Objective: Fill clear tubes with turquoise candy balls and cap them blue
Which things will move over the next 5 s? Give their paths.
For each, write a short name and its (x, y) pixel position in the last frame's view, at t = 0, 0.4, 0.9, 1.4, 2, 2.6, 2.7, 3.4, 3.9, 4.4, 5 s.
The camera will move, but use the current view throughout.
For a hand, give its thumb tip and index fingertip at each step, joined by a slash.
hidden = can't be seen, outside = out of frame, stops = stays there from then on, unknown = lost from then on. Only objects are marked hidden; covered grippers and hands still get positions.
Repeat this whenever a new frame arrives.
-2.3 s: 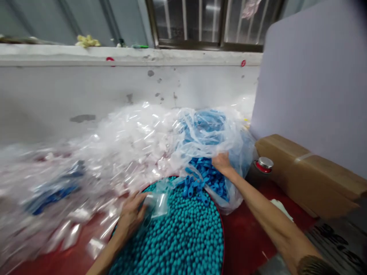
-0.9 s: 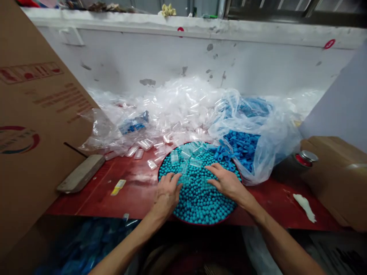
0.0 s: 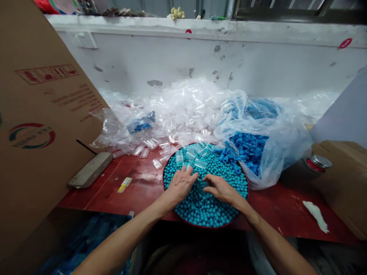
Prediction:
bunch of clear tubes: hidden (198, 185) (197, 191) (198, 186) (202, 188) (203, 192) (200, 193) (196, 188) (199, 186) (198, 185) (200, 179)
left hand: (190, 182)/(197, 176) (196, 189)/(201, 179) (197, 195)/(199, 185) (195, 194)/(199, 184) (199, 196)/(202, 185) (198, 201)/(202, 183) (195, 203)/(199, 185) (190, 199)/(194, 180) (195, 194)/(196, 175) (194, 195)/(194, 177) (194, 190)/(196, 166)
right hand: (205, 189)/(203, 184) (204, 187)/(205, 184) (207, 177)/(202, 176) (208, 173)/(202, 167) (208, 179)/(209, 176) (205, 179)/(201, 182) (195, 172)/(192, 171) (195, 176)/(191, 176) (192, 163)/(190, 161) (190, 165)/(187, 163) (201, 160)/(194, 158)

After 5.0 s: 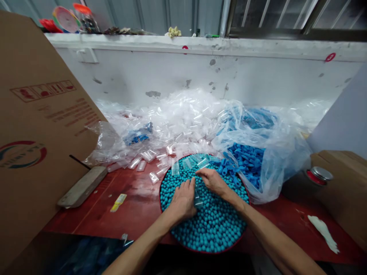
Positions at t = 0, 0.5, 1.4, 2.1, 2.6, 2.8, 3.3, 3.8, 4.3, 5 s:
bunch of clear tubes: (199, 194) (196, 196) (200, 199) (183, 186) (187, 191) (190, 196) (190, 193) (191, 188) (203, 186) (200, 188)
right hand: (200, 174)/(193, 171) (201, 171)/(202, 165) (195, 185)/(194, 177) (181, 232)/(177, 227) (195, 203)/(193, 197) (219, 180)/(215, 175) (222, 169)/(214, 169) unknown

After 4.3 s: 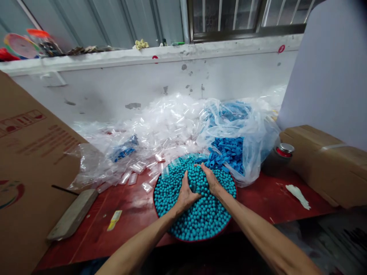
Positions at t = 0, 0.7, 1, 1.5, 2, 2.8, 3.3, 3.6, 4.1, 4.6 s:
clear candy tube: hidden hidden hidden (191, 193) (187, 194) (189, 196) (187, 198) (189, 204) (192, 209) (194, 209)
blue cap: hidden hidden hidden hidden hidden (195, 187) (195, 190) (192, 196) (193, 197) (193, 200)
left hand: (201, 193)/(187, 171) (199, 200)/(186, 172) (197, 190)/(188, 171) (192, 195)/(189, 188) (191, 196)/(189, 193) (194, 199)/(193, 190) (193, 201)/(192, 195) (196, 203)/(195, 189) (197, 201)/(196, 192) (199, 203)/(197, 197)
right hand: (202, 163)/(194, 165) (192, 167)/(187, 168) (179, 180)/(181, 170) (215, 164)/(209, 162) (204, 173)/(202, 173) (198, 189)/(193, 182) (200, 190)/(203, 196) (197, 195)/(202, 201) (198, 194)/(203, 203) (200, 201)/(201, 209)

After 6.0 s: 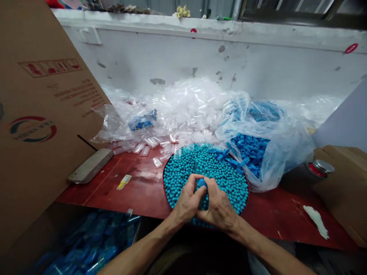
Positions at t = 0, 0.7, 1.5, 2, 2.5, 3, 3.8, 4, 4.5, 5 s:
clear candy tube: (203, 199) (168, 196) (130, 194) stops
blue cap: (201, 183) (172, 185) (139, 186) stops
clear candy tube: hidden hidden (201, 178) (199, 174) (199, 176) (198, 178) (197, 185) (197, 188) (199, 188) (201, 195)
blue cap: hidden hidden hidden hidden (206, 169) (201, 171) (197, 177) (197, 179) stops
left hand: (204, 186)/(204, 181) (160, 181)/(158, 172) (202, 181)/(204, 177) (202, 179)/(202, 175) (204, 181)/(204, 175) (203, 180)/(203, 174) (203, 186)/(204, 174) (203, 185)/(203, 178) (203, 188)/(203, 174) (205, 188)/(204, 176)
right hand: (196, 205)/(200, 178) (208, 180)/(207, 173) (221, 151)/(226, 149) (208, 169)/(207, 162) (207, 176)/(202, 168) (209, 178)/(203, 169) (207, 183)/(200, 180) (207, 187)/(199, 185) (209, 176)/(212, 166) (195, 204)/(200, 174)

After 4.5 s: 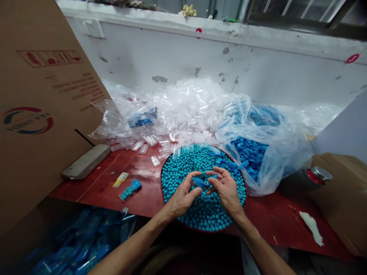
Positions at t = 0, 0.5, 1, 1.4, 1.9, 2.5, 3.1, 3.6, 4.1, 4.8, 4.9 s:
clear candy tube: (198, 190) (201, 197) (200, 198) (144, 180) (102, 182) stops
blue cap: (200, 183) (199, 183) (198, 183) (151, 173) (111, 173) stops
clear candy tube: hidden hidden hidden hidden (195, 172) (199, 173) (199, 179) (199, 181) (198, 187) (200, 183) (200, 182)
left hand: (202, 189)/(202, 175) (204, 190)/(203, 177) (204, 188)/(203, 182) (153, 178)/(152, 168) (197, 175)/(197, 167) (201, 177)/(199, 173) (199, 180)/(201, 176) (202, 181)/(203, 171) (203, 182)/(203, 173) (203, 182)/(203, 170) (203, 179)/(202, 166)
right hand: (208, 178)/(211, 167) (192, 205)/(200, 175) (193, 201)/(199, 177) (200, 195)/(200, 179) (215, 163)/(217, 158) (210, 170)/(209, 167) (207, 179)/(203, 173) (205, 174)/(199, 171) (207, 182)/(201, 183) (209, 177)/(204, 171) (204, 185)/(202, 169)

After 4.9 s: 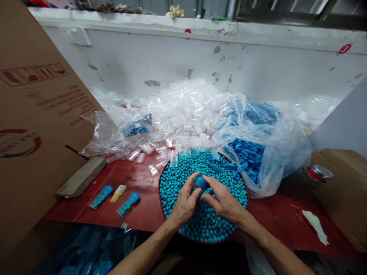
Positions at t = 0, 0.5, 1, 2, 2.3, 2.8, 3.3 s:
clear candy tube: (198, 194) (201, 201) (174, 196) (127, 166) stops
blue cap: (201, 183) (200, 186) (178, 188) (131, 169) stops
clear candy tube: hidden hidden hidden (200, 178) (200, 180) (198, 181) (196, 187)
blue cap: hidden hidden hidden hidden (208, 175) (209, 176) (198, 180)
left hand: (202, 190)/(200, 175) (205, 190)/(202, 184) (179, 189)/(179, 183) (202, 181)/(202, 176) (201, 182)/(203, 179) (199, 180)/(200, 181) (202, 185)/(201, 174)
right hand: (203, 196)/(200, 179) (196, 207)/(198, 181) (185, 207)/(188, 179) (219, 182)/(215, 181) (212, 177)/(207, 171) (211, 179)/(204, 172) (205, 182)/(197, 178)

